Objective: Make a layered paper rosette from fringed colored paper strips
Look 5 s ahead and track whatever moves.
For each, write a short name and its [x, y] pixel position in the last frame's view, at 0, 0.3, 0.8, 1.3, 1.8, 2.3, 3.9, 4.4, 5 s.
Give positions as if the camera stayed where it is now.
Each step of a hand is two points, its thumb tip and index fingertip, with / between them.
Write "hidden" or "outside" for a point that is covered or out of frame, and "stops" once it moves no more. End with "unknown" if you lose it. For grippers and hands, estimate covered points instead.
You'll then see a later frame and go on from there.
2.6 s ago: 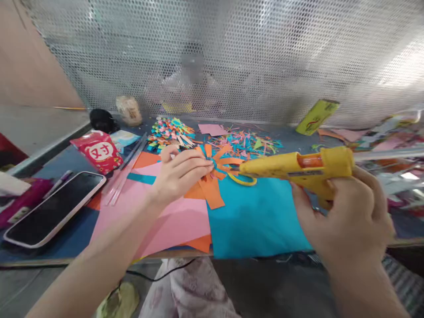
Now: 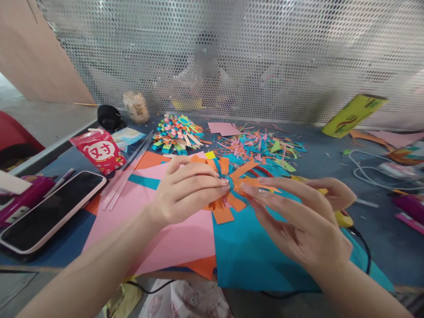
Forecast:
layered paper rosette: [229, 185] [229, 183] [230, 183] [230, 184] [228, 182] [215, 166] [204, 163] stops
left hand: [216, 189]/[226, 196] [213, 189]/[227, 192] [218, 189]/[227, 196] [217, 189]/[226, 194] [214, 185]/[225, 188] [210, 170]/[212, 169] [208, 163]/[201, 159] [208, 161]/[196, 165] [208, 159]/[199, 162]
right hand: [252, 194]/[251, 201] [254, 193]/[255, 201] [258, 196]/[253, 206] [259, 201]/[252, 205] [256, 193]/[253, 194] [266, 187]/[257, 190] outside/[312, 305] [209, 177]/[198, 160] [212, 176]/[206, 175]

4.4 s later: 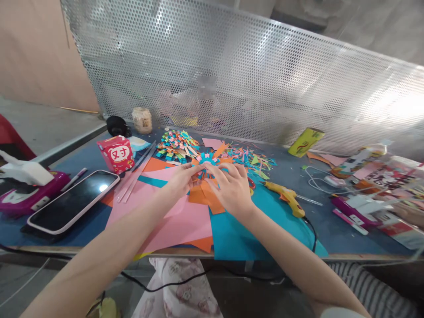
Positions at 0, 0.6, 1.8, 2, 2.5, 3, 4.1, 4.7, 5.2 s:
layered paper rosette: [206, 164] [204, 166] [205, 166] [206, 166] [211, 168] [215, 171] [223, 170] stops
left hand: [210, 164]/[199, 167] [209, 163]/[201, 166] [209, 161]/[201, 167] [208, 158]/[201, 166] [213, 164]/[207, 169] [215, 175]/[210, 170] [212, 174]/[219, 175] stops
right hand: [210, 176]/[202, 163] [212, 174]/[208, 174] [214, 170]/[219, 164] [215, 168]/[224, 163] [233, 159]/[239, 159] [307, 138]/[298, 147] [233, 185]/[230, 176] [232, 185]/[230, 183] [234, 184]/[235, 182]

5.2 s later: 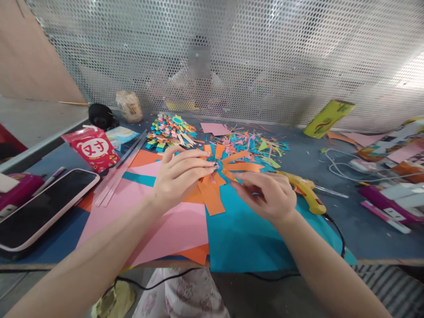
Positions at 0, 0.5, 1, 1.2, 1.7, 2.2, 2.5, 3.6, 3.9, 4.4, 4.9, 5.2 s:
layered paper rosette: [218, 166] [216, 163] [211, 162] [217, 168] [215, 169] [210, 159] [216, 164] [210, 160] [214, 165] [211, 161] [199, 150] [202, 152]
left hand: [206, 172]/[213, 174] [202, 168]/[213, 170] [205, 165]/[209, 164] [210, 172]/[216, 171] [210, 172]/[217, 172] [209, 164]/[205, 161] [212, 169]/[210, 164] [210, 165]/[202, 159] [218, 171]/[207, 164] [211, 166]/[203, 160] [200, 155]/[192, 150] [204, 156]/[196, 150]
right hand: [233, 181]/[233, 180] [239, 175]/[238, 172] [237, 176]/[235, 168] [236, 171]/[236, 169] [244, 170]/[244, 166] [217, 176]/[222, 171] [227, 169]/[236, 169] [246, 156]/[258, 161] [236, 164]/[234, 160] [247, 156]/[250, 154] [241, 155]/[248, 156] [253, 175]/[259, 165]

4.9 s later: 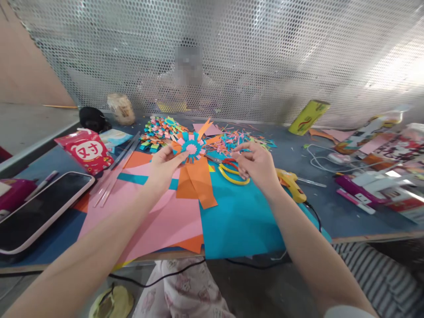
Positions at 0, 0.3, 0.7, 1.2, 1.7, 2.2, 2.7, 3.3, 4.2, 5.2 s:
layered paper rosette: [191, 148] [194, 150] [193, 151] [193, 152] [195, 153] [199, 156] [199, 157] [205, 158] [210, 165] [211, 166]
left hand: [192, 153]/[184, 150] [195, 154]/[189, 149] [195, 154]/[186, 150] [196, 155]/[187, 150] [198, 157]/[190, 152] [202, 159]/[194, 154] [203, 159]/[196, 153] [194, 167]/[202, 164] [197, 171]/[208, 171] [197, 172]/[208, 171]
right hand: [230, 152]/[236, 153] [240, 169]/[246, 160] [283, 209]/[290, 205] [344, 218]/[317, 201] [365, 189]/[284, 192] [266, 206]/[275, 207] [262, 217]/[266, 233] [223, 167]/[230, 157] [227, 174]/[227, 172] [226, 173]/[225, 172]

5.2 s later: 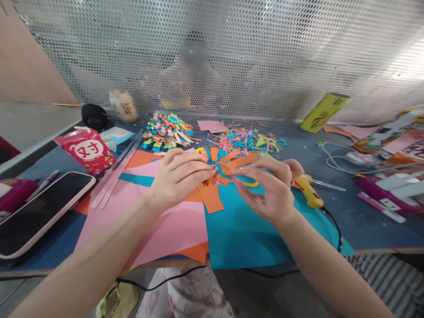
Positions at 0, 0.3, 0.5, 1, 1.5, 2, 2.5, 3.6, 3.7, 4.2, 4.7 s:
layered paper rosette: [217, 168] [217, 169] [217, 171] [217, 175] [211, 168] [202, 156] [211, 174] [214, 193] [214, 194] [214, 191] [207, 173]
left hand: [202, 174]/[215, 173] [205, 174]/[216, 173] [206, 173]/[215, 171] [213, 173]/[211, 161] [210, 165]/[204, 158] [200, 152]/[193, 146] [211, 162]/[206, 156] [220, 185]/[213, 154] [220, 186]/[214, 155] [219, 181]/[212, 154] [208, 156]/[200, 144]
right hand: [235, 175]/[234, 175] [234, 175]/[232, 172] [235, 172]/[232, 169] [233, 167]/[237, 159] [221, 182]/[223, 165] [221, 180]/[226, 169] [237, 162]/[237, 158] [220, 175]/[220, 170] [224, 174]/[224, 169] [255, 163]/[252, 162] [343, 277]/[326, 276]

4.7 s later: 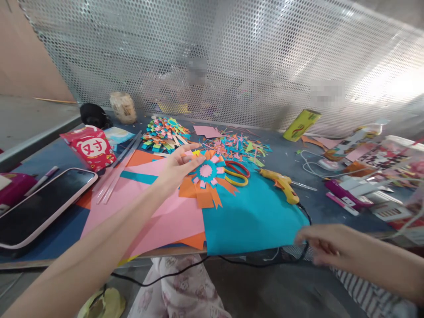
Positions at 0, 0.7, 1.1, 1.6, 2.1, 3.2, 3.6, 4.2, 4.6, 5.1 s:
layered paper rosette: [206, 170] [206, 168] [207, 168] [204, 165] [198, 157] [199, 160] [199, 161] [201, 162] [200, 161] [204, 163]
left hand: [209, 156]/[200, 146] [208, 155]/[199, 146] [209, 156]/[199, 146] [206, 153]/[196, 144] [194, 143]/[188, 140] [198, 147]/[190, 142] [198, 146]/[191, 143] [199, 148]/[192, 145] stops
right hand: [312, 255]/[300, 255] [230, 186]/[225, 185] [218, 188]/[221, 180] [227, 192]/[224, 191] [276, 188]/[272, 188] unknown

